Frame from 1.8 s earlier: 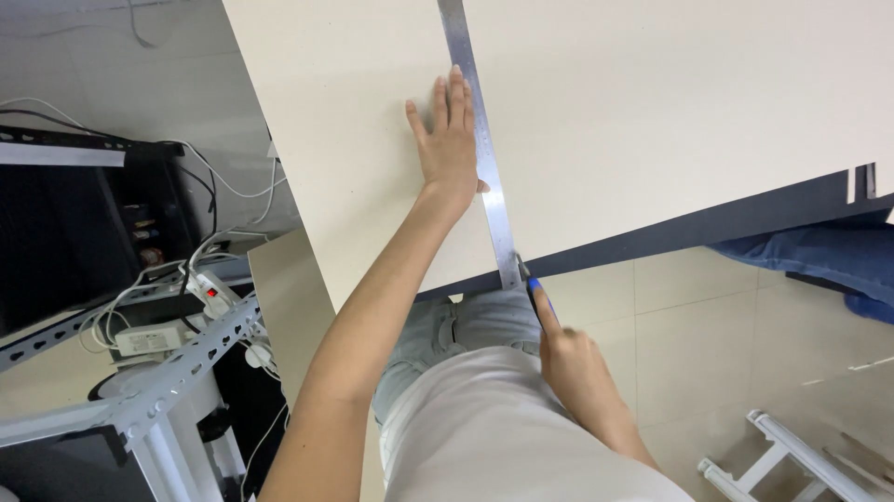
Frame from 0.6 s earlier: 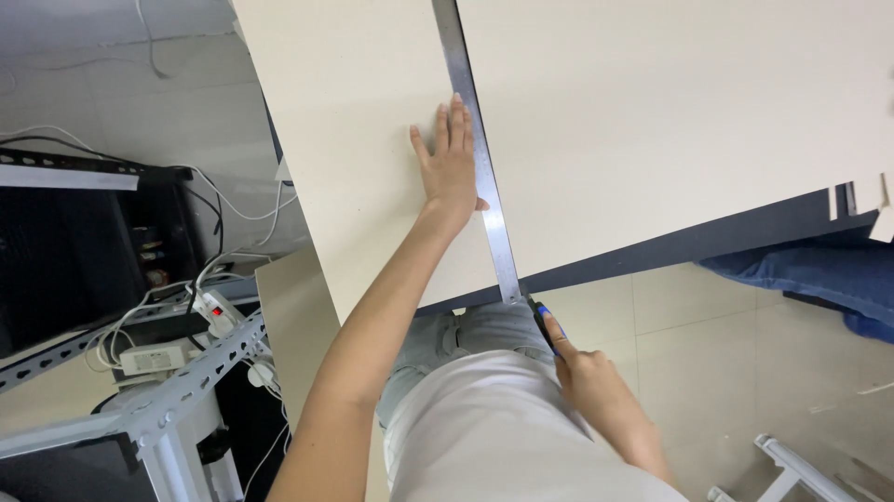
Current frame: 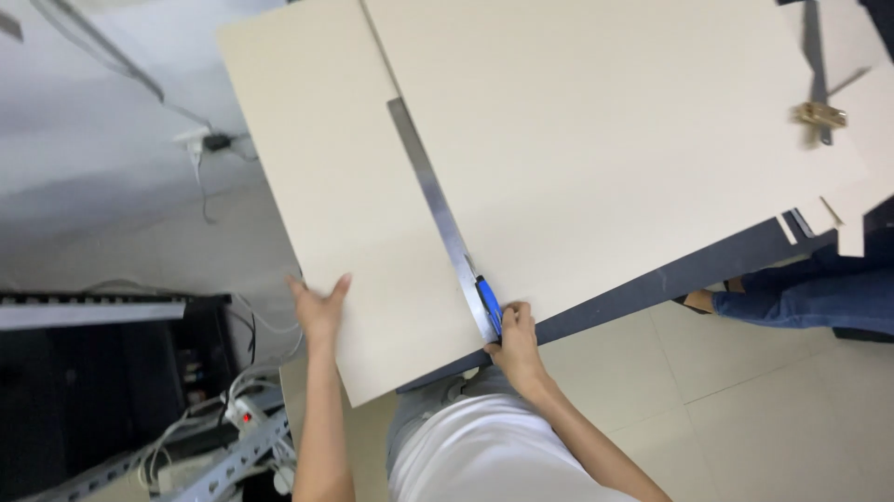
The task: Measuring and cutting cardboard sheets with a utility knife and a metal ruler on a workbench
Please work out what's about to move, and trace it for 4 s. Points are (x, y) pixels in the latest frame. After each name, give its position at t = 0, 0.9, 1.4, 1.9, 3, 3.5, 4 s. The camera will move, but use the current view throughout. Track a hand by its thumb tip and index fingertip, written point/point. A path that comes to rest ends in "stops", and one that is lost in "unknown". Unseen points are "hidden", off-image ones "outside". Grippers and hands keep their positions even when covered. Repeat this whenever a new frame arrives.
blue utility knife: (486, 297) (551, 259) (688, 269) (748, 204) hidden hidden hidden
long steel ruler: (441, 216) (502, 142) (447, 156) (395, 170) (431, 279) stops
large cardboard sheet: (615, 132) (615, 132) (593, 107) (627, 101) outside outside outside
long cardboard strip: (349, 195) (357, 204) (338, 165) stops
left hand: (350, 277)/(295, 272) (451, 266)/(451, 251) unknown
right hand: (489, 349)/(499, 323) (532, 306)/(542, 284) (644, 269)/(662, 262) (716, 220)/(725, 204) unknown

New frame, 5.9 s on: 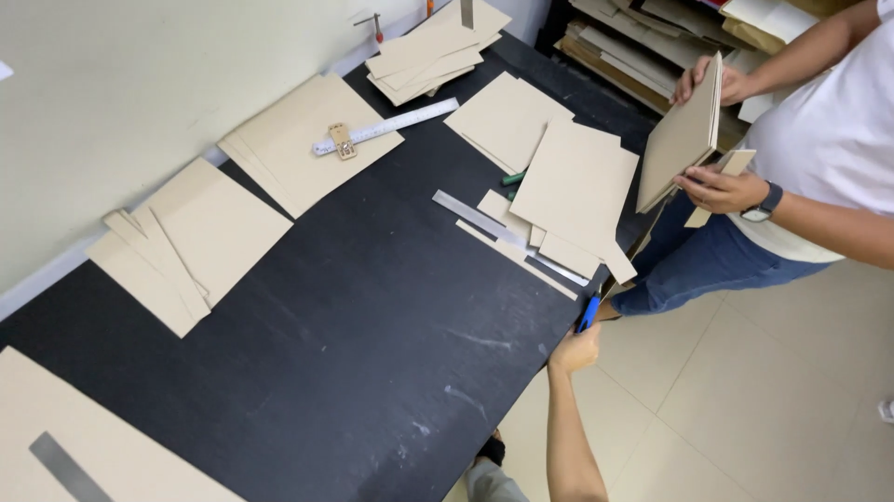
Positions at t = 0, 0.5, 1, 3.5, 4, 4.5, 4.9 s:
blue utility knife: (591, 310) (571, 347) (508, 406) (357, 148) (320, 183) outside (441, 259)
long cardboard strip: (84, 446) (84, 446) outside (384, 376) stops
short steel ruler with wooden stop: (386, 127) (386, 127) (386, 127) (391, 127) (375, 160) (303, 425) outside
right hand: (576, 325)/(586, 328) (553, 353)/(553, 353) (491, 422)/(492, 421) (380, 156)/(371, 138) (351, 183)/(324, 170) (287, 484)/(258, 495) (457, 283)/(447, 273)

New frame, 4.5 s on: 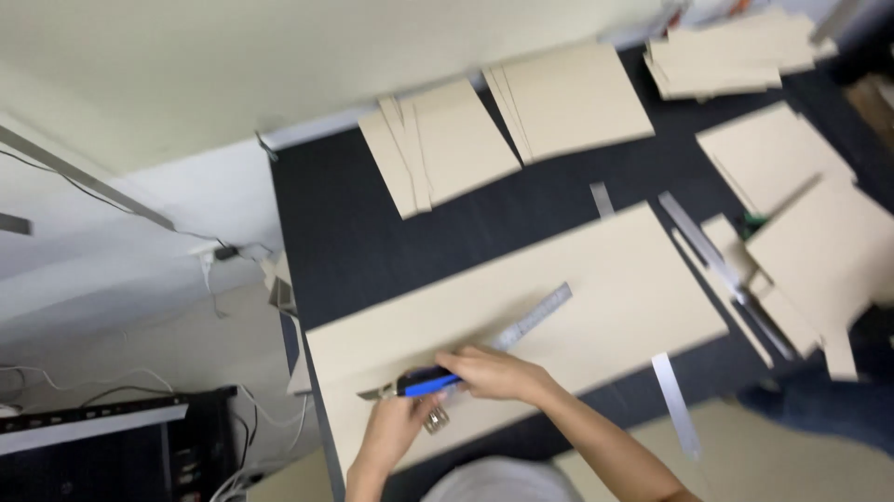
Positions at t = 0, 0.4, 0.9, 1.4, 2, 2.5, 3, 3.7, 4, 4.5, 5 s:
blue utility knife: (422, 385) (651, 263) (675, 268) (657, 301) (673, 296) (672, 296) (667, 301) (661, 304) (665, 305) (720, 420) outside
long steel ruler: (670, 390) (670, 390) (670, 390) (670, 390) (670, 390) (670, 390) (670, 390) (670, 390) (670, 390) (679, 414) (629, 394)
long cardboard strip: (517, 335) (517, 335) (464, 351) (458, 366) (503, 365) (494, 368) (484, 373) (457, 385) (457, 382) (468, 381) (468, 381)
short steel ruler with wooden stop: (503, 342) (387, 401) (359, 392) (336, 384) (335, 359) (334, 361) (327, 364) (317, 368) (314, 369) (312, 361) (321, 287)
left hand: (441, 394)/(433, 369) (343, 456)/(338, 471) unknown
right hand: (469, 379)/(449, 375) (656, 292)/(648, 278) (673, 299)/(681, 281) (653, 320)/(664, 303) (665, 321)/(676, 326) (662, 321)/(668, 316) (661, 322)/(669, 322) (658, 324)/(662, 314) (660, 325)/(661, 327) (689, 429)/(716, 433) outside

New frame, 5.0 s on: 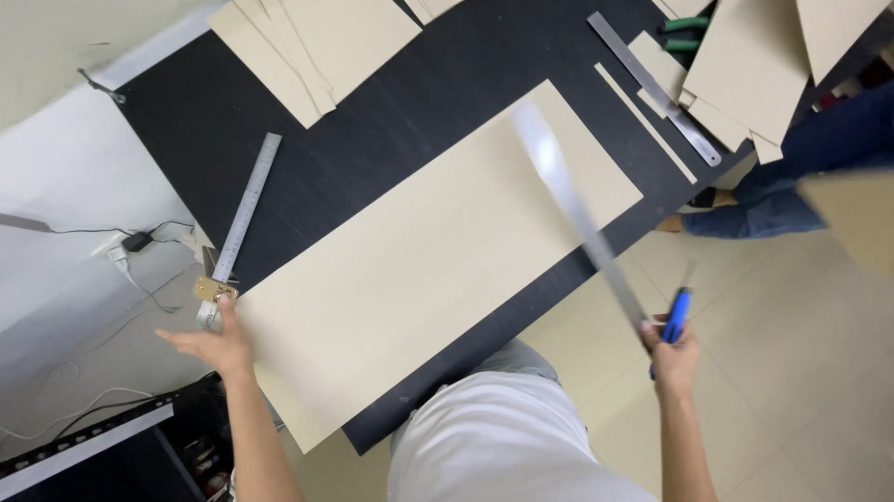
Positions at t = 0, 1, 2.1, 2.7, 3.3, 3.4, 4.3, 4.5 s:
blue utility knife: (677, 314) (606, 346) (600, 356) (598, 356) (598, 356) (603, 356) (620, 139) (623, 134)
long steel ruler: (584, 226) (505, 282) (498, 291) (495, 290) (493, 289) (494, 289) (656, 112) (656, 112)
long cardboard strip: (436, 262) (453, 266) (469, 264) stops
left hand: (225, 293)/(156, 335) (410, 224)/(396, 205) (415, 203)/(421, 196) (413, 203)/(421, 197) (415, 203)/(422, 197) (414, 204)/(420, 197) (239, 272)/(216, 272) (228, 285)/(196, 273)
right hand: (645, 325)/(657, 320) (584, 371)/(592, 360) (581, 379)/(587, 366) (581, 379)/(589, 366) (581, 379)/(587, 366) (579, 377)/(588, 365) (603, 160)/(626, 160) (608, 155)/(621, 155)

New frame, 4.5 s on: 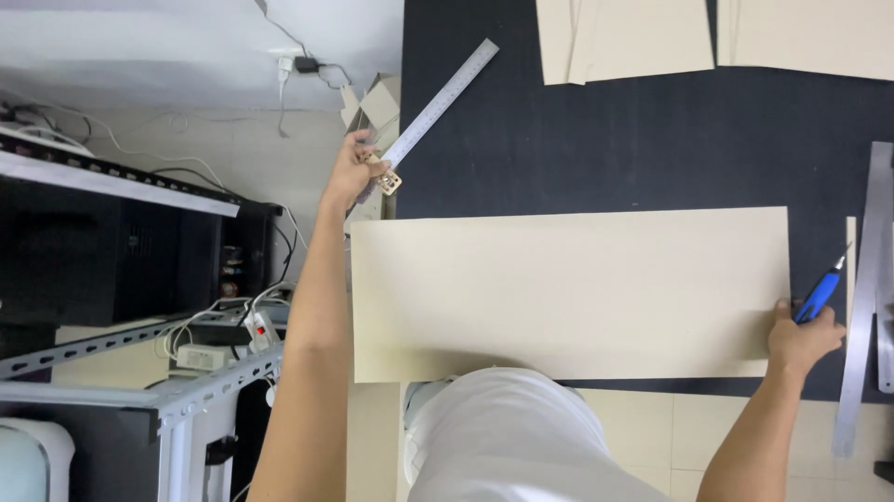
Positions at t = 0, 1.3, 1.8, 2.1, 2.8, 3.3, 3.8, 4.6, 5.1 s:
blue utility knife: (820, 293) (649, 269) (518, 273) (515, 284) (602, 321) (597, 325) (521, 381) (599, 391) (848, 381)
long cardboard strip: (573, 296) (562, 290) (562, 290) (562, 290) (556, 290) (559, 292) (557, 293) (555, 301) (714, 298)
short steel ruler with wooden stop: (427, 116) (425, 240) (427, 239) (426, 239) (421, 306) (421, 338) (420, 335) (426, 367) (405, 341)
left hand: (387, 165)/(369, 136) (378, 242)/(375, 229) (377, 242)/(373, 229) (376, 240)/(371, 229) (377, 309)/(351, 247) (379, 344)/(353, 279) (374, 340)/(357, 291) (370, 378)/(352, 340) (351, 359)/(339, 329)
right hand: (786, 299)/(799, 308) (616, 286)/(633, 282) (520, 305)/(525, 267) (517, 314)/(518, 275) (562, 346)/(608, 325) (565, 348)/(607, 331) (515, 414)/(517, 372) (580, 372)/(591, 380) (765, 356)/(823, 345)

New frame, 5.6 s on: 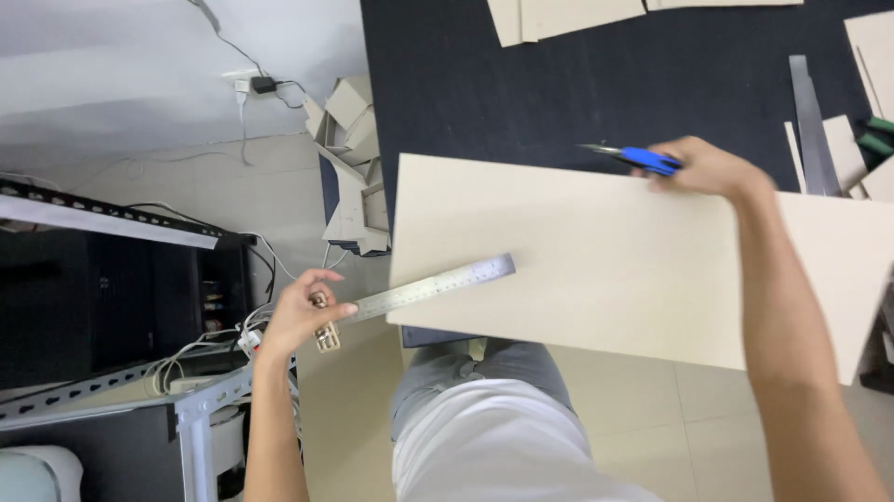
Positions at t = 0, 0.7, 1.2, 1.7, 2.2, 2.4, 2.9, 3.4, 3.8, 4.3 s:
blue utility knife: (643, 159) (656, 195) (526, 188) (498, 184) (581, 237) (579, 235) (527, 282) (552, 299) (706, 270) (708, 254)
long cardboard strip: (636, 265) (535, 195) (535, 195) (535, 195) (537, 201) (539, 200) stops
short steel ruler with wooden stop: (415, 291) (400, 181) (405, 182) (404, 183) (417, 244) (427, 275) (428, 277) (427, 278) (418, 222) (610, 181)
left hand: (354, 308)/(342, 282) (356, 191)/(336, 156) (361, 190)/(354, 186) (360, 191)/(352, 187) (375, 246)/(343, 204) (388, 286)/(352, 239) (385, 287)/(360, 257) (382, 289)/(354, 258) (377, 279)/(378, 272) (650, 266)/(638, 238)
right hand: (658, 188)/(638, 177) (632, 216)/(639, 195) (520, 211)/(535, 177) (507, 208)/(497, 179) (576, 244)/(591, 219) (574, 249)/(591, 222) (533, 311)/(532, 277) (550, 327)/(555, 282) (657, 280)/(675, 281) (651, 272)/(675, 265)

